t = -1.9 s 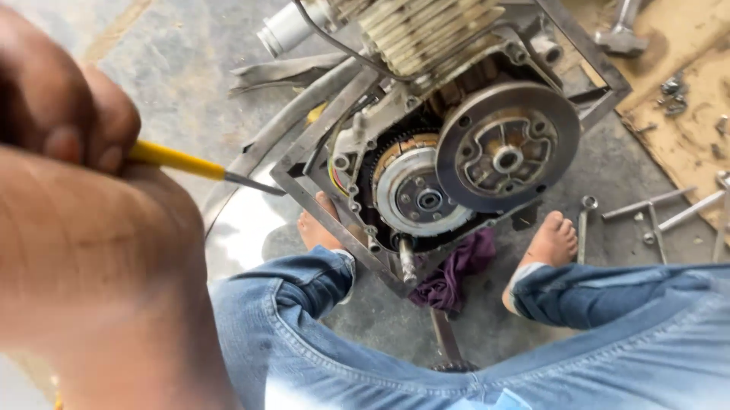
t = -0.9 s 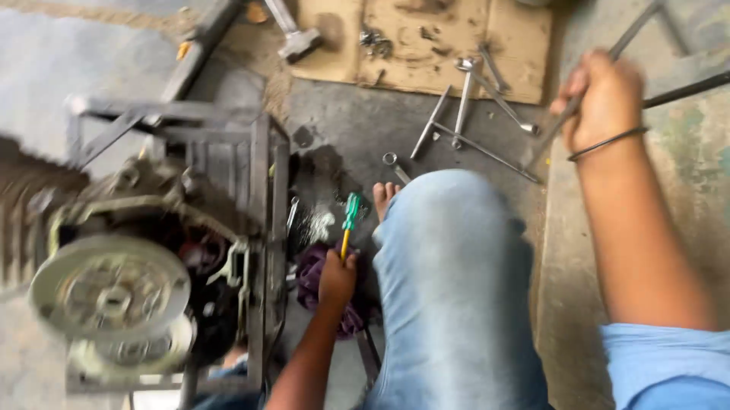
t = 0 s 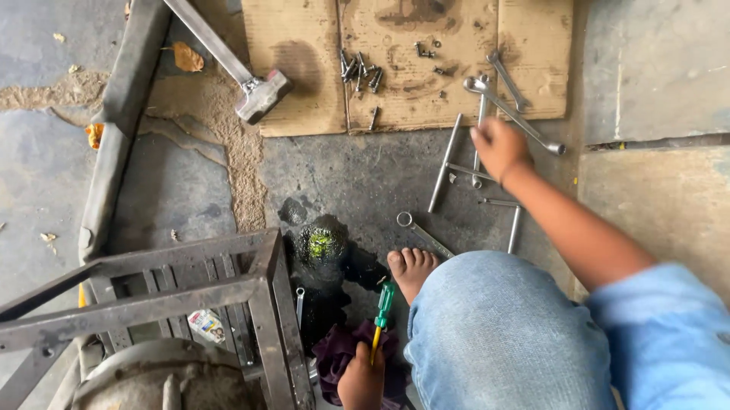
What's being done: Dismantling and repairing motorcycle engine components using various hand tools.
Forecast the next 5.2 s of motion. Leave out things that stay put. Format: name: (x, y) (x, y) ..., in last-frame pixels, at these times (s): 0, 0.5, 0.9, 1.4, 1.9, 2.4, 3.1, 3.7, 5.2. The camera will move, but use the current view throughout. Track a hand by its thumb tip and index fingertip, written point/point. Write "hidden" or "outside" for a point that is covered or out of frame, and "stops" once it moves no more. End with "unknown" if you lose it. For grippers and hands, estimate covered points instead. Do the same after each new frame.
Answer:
green-handled screwdriver with yellow shaft: (376, 339) (379, 347) (380, 347) (389, 340) (346, 355) (337, 359) stops
small metal bolt: hidden hidden hidden (457, 89) (391, 224) outside hidden hidden hidden
left hand: (378, 349)/(367, 355) (380, 361)/(365, 362) (381, 358)/(367, 366) (391, 356)/(378, 360) (393, 380)/(382, 356) outside outside unknown
right hand: (474, 134)/(481, 133) (445, 84)/(459, 86) (472, 78)/(473, 73) (443, 88)/(444, 83) (288, 271)/(263, 255) outside outside outside outside

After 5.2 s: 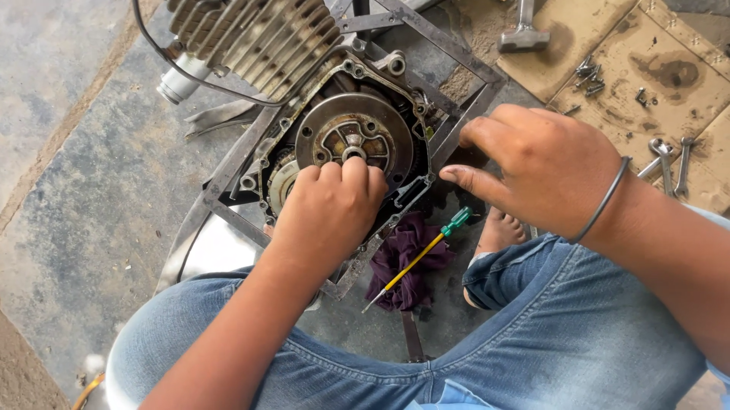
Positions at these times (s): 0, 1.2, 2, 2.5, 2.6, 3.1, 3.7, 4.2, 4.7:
left hand: (365, 188)/(358, 191) (363, 203)/(366, 189) (365, 208)/(342, 209) (362, 211)/(370, 192) (371, 215)/(367, 191) (370, 221)/(371, 188) (361, 213)/(357, 163) (331, 190)/(300, 122) (347, 190)/(324, 129)
right hand: (450, 180)/(471, 136) (458, 183)/(478, 139) (484, 309)/(476, 280) (485, 301)/(477, 270) (489, 304)/(480, 273) (486, 291)/(481, 254) (403, 226)/(395, 189) (391, 191)/(377, 182) (403, 160)/(392, 153)

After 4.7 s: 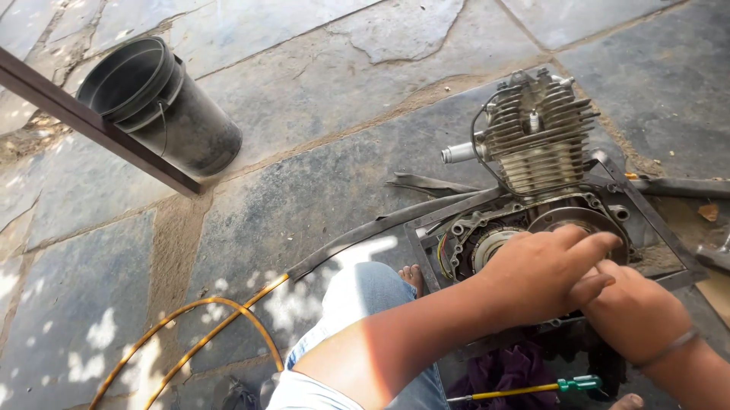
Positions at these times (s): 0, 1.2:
left hand: (605, 285)/(610, 241) (566, 270)/(531, 252)
right hand: (595, 297)/(588, 286) (575, 298)/(557, 268)

